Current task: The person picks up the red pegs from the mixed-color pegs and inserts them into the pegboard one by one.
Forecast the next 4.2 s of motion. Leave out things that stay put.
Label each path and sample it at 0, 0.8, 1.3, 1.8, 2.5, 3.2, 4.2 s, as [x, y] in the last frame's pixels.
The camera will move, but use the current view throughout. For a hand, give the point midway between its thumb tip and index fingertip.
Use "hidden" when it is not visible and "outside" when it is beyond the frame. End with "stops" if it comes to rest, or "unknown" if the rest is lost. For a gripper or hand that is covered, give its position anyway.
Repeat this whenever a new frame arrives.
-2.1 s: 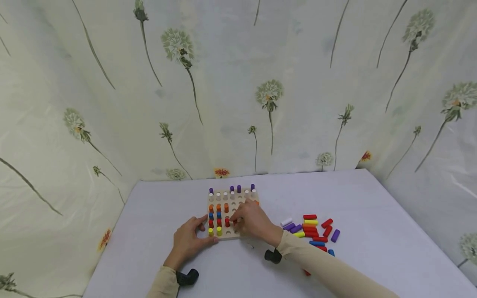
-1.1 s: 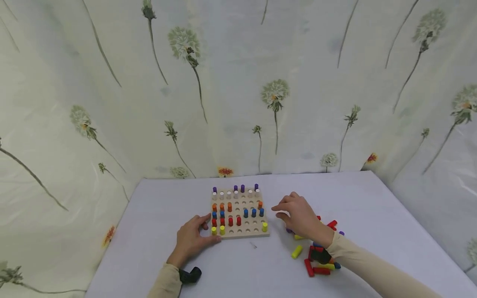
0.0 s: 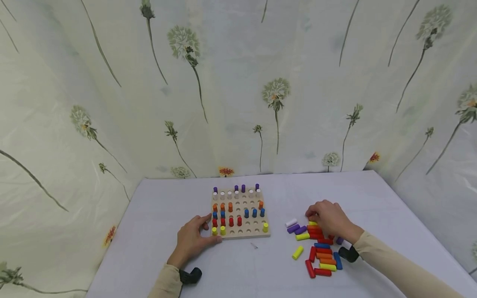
red peg: hidden [304, 205] [293, 208] [273, 210] [255, 215] [249, 222] [248, 222]
right hand: [314, 217] [311, 204] [300, 203] [283, 206] [266, 208] [257, 215] [256, 214]

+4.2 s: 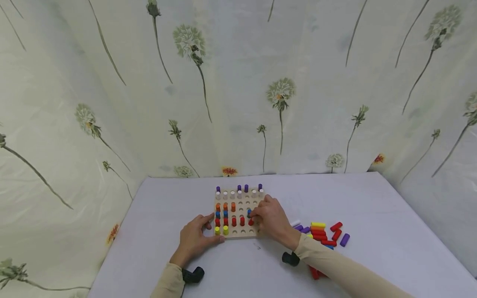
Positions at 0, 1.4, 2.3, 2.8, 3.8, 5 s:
red peg: [336, 226] [336, 226] [336, 226] [336, 226] [335, 226] [325, 218]
right hand: [260, 214] [257, 217] [284, 208] [322, 212] [341, 223] [335, 212]

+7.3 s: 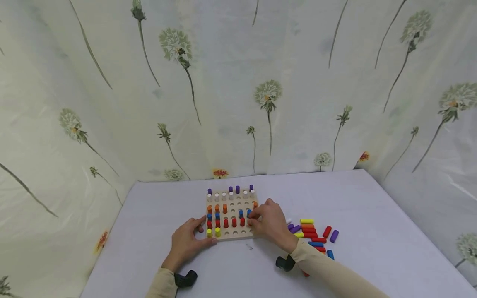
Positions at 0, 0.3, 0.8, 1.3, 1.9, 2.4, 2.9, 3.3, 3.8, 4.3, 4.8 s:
red peg: [327, 232] [327, 232] [327, 232] [327, 232] [327, 232] [327, 232] [327, 232] [326, 231] [325, 226] [321, 225] [307, 216]
right hand: [257, 217] [256, 218] [256, 217] [261, 215] [288, 211] [316, 212] [333, 223] [331, 229] [330, 225] [329, 219] [316, 210]

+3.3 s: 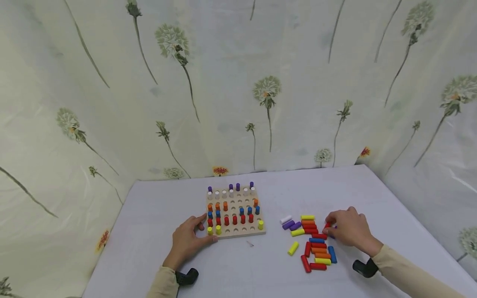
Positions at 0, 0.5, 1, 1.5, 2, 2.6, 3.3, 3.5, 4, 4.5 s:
red peg: [327, 228] [326, 223] [322, 222] [308, 212] [292, 208] [268, 212] [260, 217] stops
right hand: [332, 225] [331, 222] [330, 215] [316, 206] [302, 202] [278, 206] [268, 211] [268, 212] stops

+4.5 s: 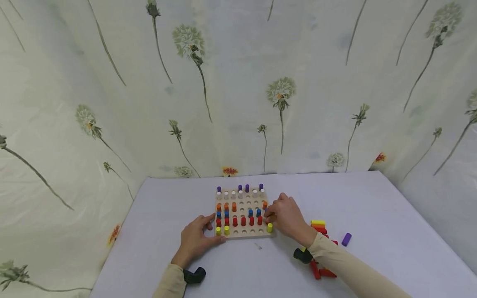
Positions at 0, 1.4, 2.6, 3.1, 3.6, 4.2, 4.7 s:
red peg: [322, 230] [322, 230] [320, 232] [323, 230] [328, 227] [315, 209] [283, 204]
right hand: [273, 216] [322, 223] [329, 231] [335, 229] [340, 221] [322, 202] [292, 196]

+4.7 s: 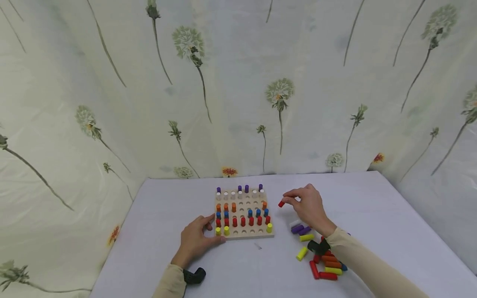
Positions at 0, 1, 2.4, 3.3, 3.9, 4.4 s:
red peg: [282, 204] [236, 196] [220, 202] stops
right hand: [291, 197] [246, 189] [229, 196] [225, 198] [235, 195] [272, 201]

